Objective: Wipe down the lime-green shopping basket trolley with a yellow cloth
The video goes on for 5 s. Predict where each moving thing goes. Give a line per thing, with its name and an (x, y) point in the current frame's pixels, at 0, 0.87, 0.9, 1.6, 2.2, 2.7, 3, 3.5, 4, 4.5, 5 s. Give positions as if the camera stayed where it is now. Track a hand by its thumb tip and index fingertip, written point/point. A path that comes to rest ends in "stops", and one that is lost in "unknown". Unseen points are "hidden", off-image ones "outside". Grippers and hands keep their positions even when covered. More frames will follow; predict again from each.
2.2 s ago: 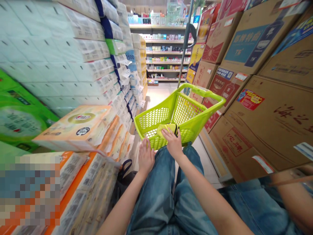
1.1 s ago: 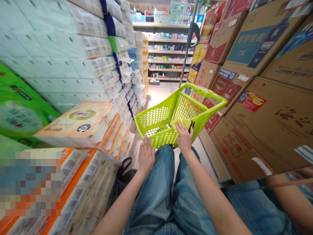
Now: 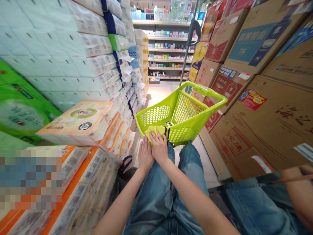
yellow cloth with black trim: (156, 132) (157, 132) (157, 132) (157, 132) (176, 125) (167, 127) (183, 121) (183, 122) (191, 116) (206, 110) (188, 119)
lime-green shopping basket trolley: (177, 117) (177, 117) (177, 117) (177, 117) (177, 116) (177, 116) (177, 116) (174, 119) (170, 119) stops
right hand: (155, 142)/(150, 133) (155, 143)/(150, 133) (156, 143)/(150, 133) (156, 143)/(151, 134) (173, 136)/(167, 126) (169, 135)/(162, 128) (183, 130)/(176, 122) (175, 129)/(170, 123) (190, 125)/(183, 117) (204, 117)/(198, 112) (185, 127)/(179, 118)

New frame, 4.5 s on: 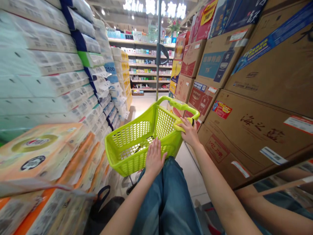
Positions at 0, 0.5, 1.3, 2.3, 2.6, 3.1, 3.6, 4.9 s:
yellow cloth with black trim: (184, 123) (168, 135) (175, 130) (184, 127) (167, 136) (180, 129) (184, 126) (166, 137)
right hand: (183, 131)/(177, 127) (167, 143)/(160, 135) (178, 140)/(168, 131) (183, 137)/(176, 126) (168, 147)/(160, 137) (179, 139)/(172, 128) (184, 136)/(176, 127) (166, 147)/(159, 137)

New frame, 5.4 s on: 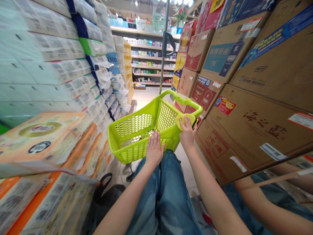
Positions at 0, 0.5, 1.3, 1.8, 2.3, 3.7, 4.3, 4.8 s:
yellow cloth with black trim: (186, 120) (181, 122) (186, 120) (168, 129) (191, 118) (182, 122) (168, 128) (191, 116)
right hand: (185, 130)/(179, 119) (183, 132)/(175, 123) (187, 129)/(179, 121) (168, 138)/(161, 129) (189, 128)/(183, 117) (183, 130)/(175, 122) (167, 138)/(161, 130) (190, 125)/(184, 116)

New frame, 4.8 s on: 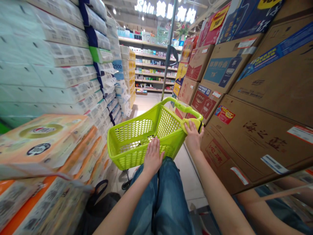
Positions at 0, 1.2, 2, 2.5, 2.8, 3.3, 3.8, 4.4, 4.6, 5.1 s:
yellow cloth with black trim: (192, 124) (169, 134) (168, 135) (188, 126) (167, 136) (189, 126) (175, 132) (167, 136) (174, 133) (171, 134)
right hand: (190, 133)/(184, 124) (168, 143)/(161, 136) (166, 144)/(159, 136) (186, 135)/(180, 126) (165, 145)/(159, 136) (187, 135)/(182, 126) (177, 140)/(169, 133) (166, 144)/(160, 136) (176, 141)/(168, 133) (170, 143)/(163, 134)

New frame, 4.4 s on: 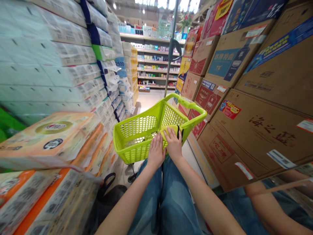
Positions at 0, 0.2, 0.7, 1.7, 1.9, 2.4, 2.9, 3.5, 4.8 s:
yellow cloth with black trim: (171, 131) (177, 128) (175, 129) (173, 130) (191, 122) (171, 131) (189, 123) (189, 122) (170, 132)
right hand: (169, 139)/(164, 131) (180, 136)/(171, 128) (173, 138)/(167, 129) (175, 138)/(167, 130) (190, 132)/(183, 123) (169, 139)/(163, 132) (187, 133)/(180, 123) (190, 132)/(182, 124) (169, 139)/(162, 132)

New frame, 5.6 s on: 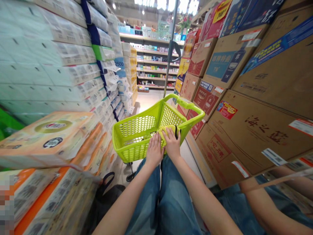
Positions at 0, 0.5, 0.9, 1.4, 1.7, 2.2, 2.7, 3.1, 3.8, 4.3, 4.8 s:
yellow cloth with black trim: (169, 131) (185, 124) (174, 129) (176, 128) (177, 128) (176, 129) (190, 121) (168, 132) (183, 126) (188, 124) (168, 131)
right hand: (168, 141)/(161, 131) (183, 134)/(177, 123) (177, 138)/(168, 129) (174, 137)/(168, 129) (178, 137)/(170, 129) (175, 137)/(168, 128) (190, 131)/(183, 123) (168, 140)/(162, 131) (181, 134)/(175, 125) (188, 132)/(180, 124) (168, 140)/(161, 132)

